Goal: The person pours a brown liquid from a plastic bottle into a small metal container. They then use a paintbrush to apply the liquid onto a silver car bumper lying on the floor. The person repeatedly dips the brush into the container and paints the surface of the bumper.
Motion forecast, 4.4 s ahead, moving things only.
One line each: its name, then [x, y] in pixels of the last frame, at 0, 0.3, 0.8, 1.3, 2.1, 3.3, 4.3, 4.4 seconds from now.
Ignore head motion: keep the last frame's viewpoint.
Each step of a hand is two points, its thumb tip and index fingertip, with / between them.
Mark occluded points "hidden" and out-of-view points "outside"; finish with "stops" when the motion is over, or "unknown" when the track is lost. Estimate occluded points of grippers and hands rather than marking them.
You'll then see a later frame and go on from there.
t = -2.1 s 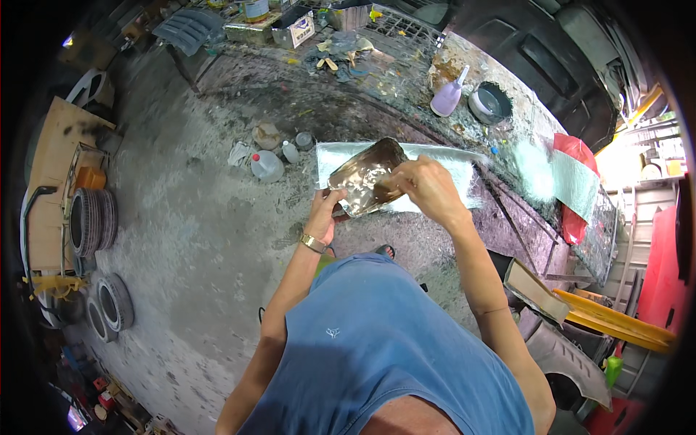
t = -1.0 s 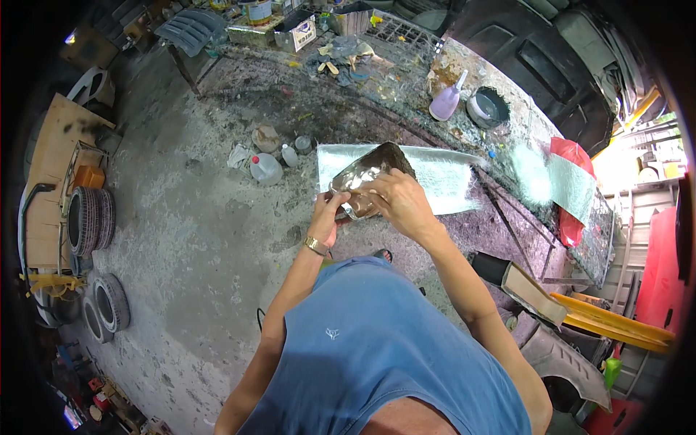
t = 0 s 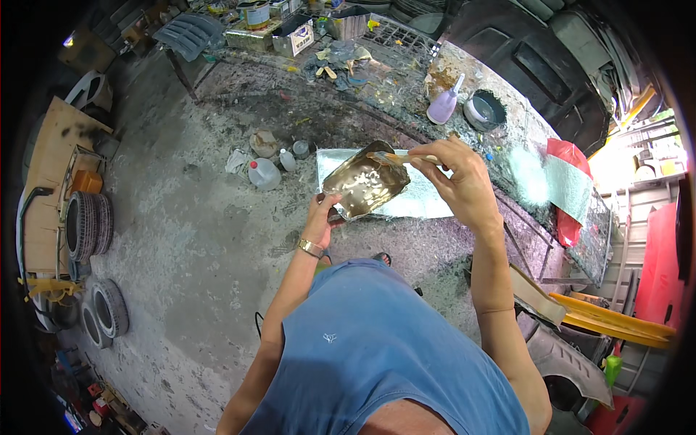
rectangular metal container: [367, 181] [367, 181] [364, 182] [369, 193] [349, 183] [368, 182] [375, 181] [375, 182]
wooden-handled paintbrush: [405, 159] [405, 159] [358, 191] [386, 178] [424, 176] [464, 179] [453, 171] [456, 169]
left hand: [335, 195]/[334, 193] [337, 195]/[334, 193] [341, 201]/[336, 197] [344, 208]/[338, 202] [320, 200]/[315, 194] [343, 194]/[333, 193] [353, 194]/[340, 191] [353, 195]/[339, 191]
right hand: [419, 165]/[419, 157] [419, 164]/[418, 151] [367, 198]/[362, 189] [397, 184]/[394, 178] [441, 176]/[438, 177] [475, 178]/[472, 180] [468, 180]/[463, 174] [465, 178]/[462, 172]

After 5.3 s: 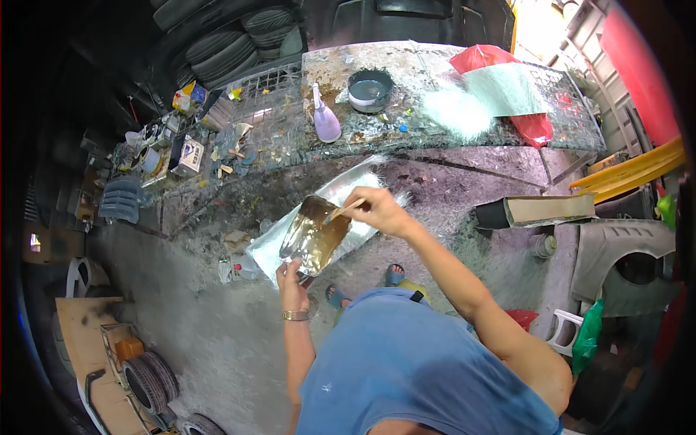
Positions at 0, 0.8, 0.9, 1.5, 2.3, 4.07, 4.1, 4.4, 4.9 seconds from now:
rectangular metal container: [314, 236] [309, 241] [308, 242] [309, 239] [314, 239] [301, 241] [301, 241] [300, 243] [299, 248]
wooden-handled paintbrush: [344, 210] [405, 156] [404, 158] [355, 195] [332, 225] [333, 218] [335, 214] [365, 178] [383, 171]
left hand: [296, 260]/[290, 259] [291, 267]/[287, 262] [292, 267]/[287, 263] [293, 267]/[285, 267] [300, 264]/[291, 264] [283, 266]/[277, 265] [283, 266]/[277, 265] [284, 269]/[280, 270] [283, 274]/[277, 272]
right hand: [349, 212]/[350, 208] [410, 159]/[410, 157] [415, 162]/[415, 160] [367, 194]/[365, 191] [339, 228]/[337, 224] [340, 219]/[338, 217] [346, 211]/[343, 211] [378, 170]/[378, 174] [383, 175]/[381, 170]

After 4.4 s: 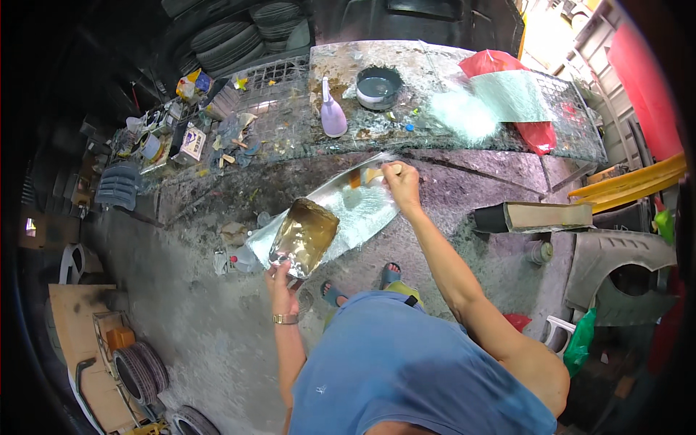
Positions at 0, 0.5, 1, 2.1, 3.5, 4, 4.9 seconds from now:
rectangular metal container: [302, 237] [300, 242] [303, 245] [301, 250] [300, 252] [310, 242] [299, 246]
wooden-handled paintbrush: [371, 174] [390, 168] [407, 158] [376, 171] [394, 165] [333, 228] [411, 171]
left hand: [285, 262]/[281, 264] [284, 268]/[277, 265] [287, 270]/[281, 267] [286, 278]/[276, 277] [283, 278]/[273, 274] [292, 269]/[281, 269] [284, 274]/[276, 268]
right hand: [385, 167]/[384, 171] [390, 173]/[387, 167] [421, 160]/[417, 158] [392, 178]/[388, 171] [409, 172]/[405, 166] [343, 231]/[337, 226] [423, 177]/[418, 173]

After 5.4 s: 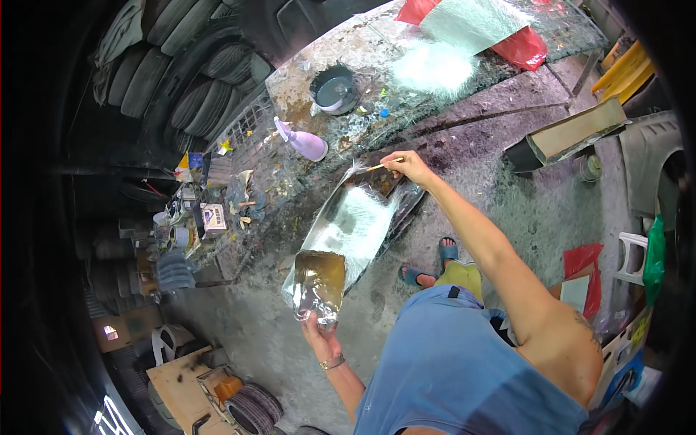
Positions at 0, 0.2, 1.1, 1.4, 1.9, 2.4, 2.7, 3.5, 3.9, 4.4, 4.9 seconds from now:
rectangular metal container: [320, 286] [318, 285] [328, 270] [335, 260] [331, 269] [335, 267] [338, 263] [337, 259] [336, 263] [344, 263] [348, 258]
wooden-handled paintbrush: [380, 165] [382, 173] [386, 178] [344, 244] [373, 173] [395, 158] [390, 176] [354, 207] [389, 185] [388, 171] [365, 182]
left hand: [311, 316]/[306, 309] [309, 315]/[304, 308] [317, 299]/[311, 295] [324, 289]/[318, 290] [324, 299]/[319, 299] [327, 298]/[321, 297] [331, 293]/[324, 294] [330, 286]/[323, 288] [330, 294]/[324, 297] [340, 296]/[334, 298] [345, 290]/[337, 296]
right hand: [387, 164]/[382, 163] [390, 173]/[387, 167] [401, 170]/[396, 168] [348, 241]/[350, 239] [384, 154]/[385, 161] [406, 141]/[405, 147] [395, 158]/[396, 165] [361, 186]/[364, 190] [396, 164]/[395, 170] [399, 151]/[399, 158] [377, 158]/[372, 163]

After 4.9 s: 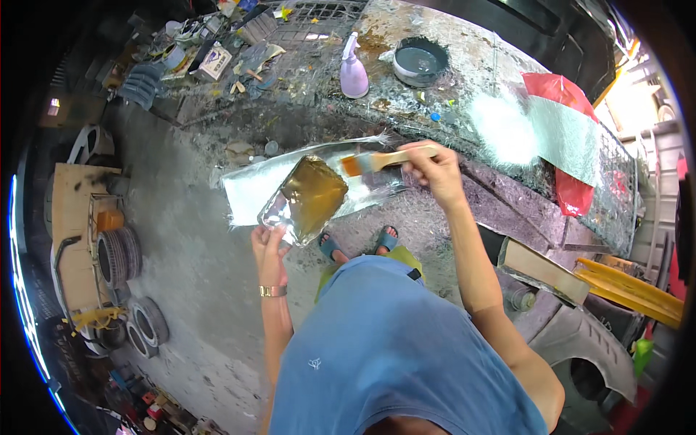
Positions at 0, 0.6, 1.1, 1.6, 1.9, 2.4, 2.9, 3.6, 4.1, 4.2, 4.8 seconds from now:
rectangular metal container: [304, 200] [283, 212] [295, 206] [289, 211] [293, 212] [287, 217] [301, 211] [297, 210] [270, 219] [275, 216] [257, 215]
wooden-handled paintbrush: [383, 160] [354, 195] [313, 200] [397, 190] [393, 184] [386, 178] [400, 183] [325, 186] [356, 187] [330, 185] [318, 202]
left hand: [281, 227]/[267, 223] [262, 238]/[254, 235] [279, 230]/[267, 225] [267, 237]/[256, 233] [269, 239]/[257, 237] [265, 244]/[256, 241] [278, 237]/[266, 234] [281, 234]/[265, 234] [256, 242]/[249, 243] [261, 239]/[252, 238] [247, 237]/[240, 238]
right hand: [412, 153]/[403, 151] [367, 190]/[365, 188] [324, 199]/[321, 193] [413, 185]/[411, 185] [410, 177]/[406, 176] [402, 166]/[400, 172] [414, 176]/[410, 176] [332, 177]/[331, 175] [365, 185]/[365, 182] [342, 186]/[341, 181] [330, 197]/[330, 194]

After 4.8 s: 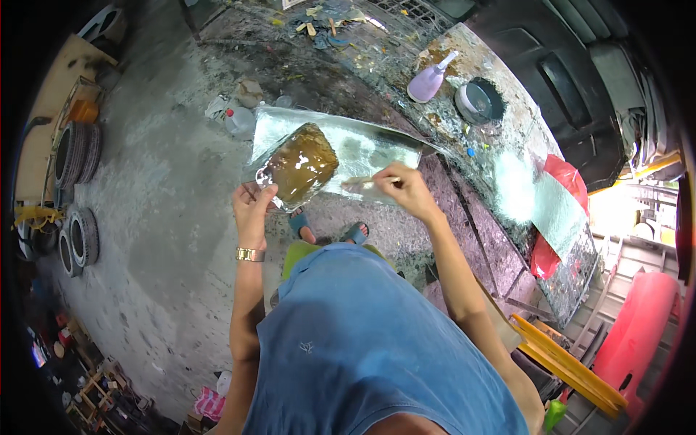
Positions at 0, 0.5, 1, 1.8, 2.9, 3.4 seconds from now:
rectangular metal container: [294, 166] [323, 172] [335, 178] [333, 177] [284, 154] [283, 154]
wooden-handled paintbrush: [367, 182] [426, 192] [434, 200] [410, 173] [379, 139] [308, 150]
left hand: [274, 186]/[258, 183] [298, 189]/[280, 182] [310, 195]/[283, 184] [311, 195]/[287, 187] [263, 170]/[247, 166] [265, 167]/[249, 160]
right hand: [382, 183]/[380, 179] [441, 194]/[440, 194] [456, 203]/[450, 201] [432, 170]/[423, 174] [388, 148]/[388, 140] [318, 157]/[317, 150]

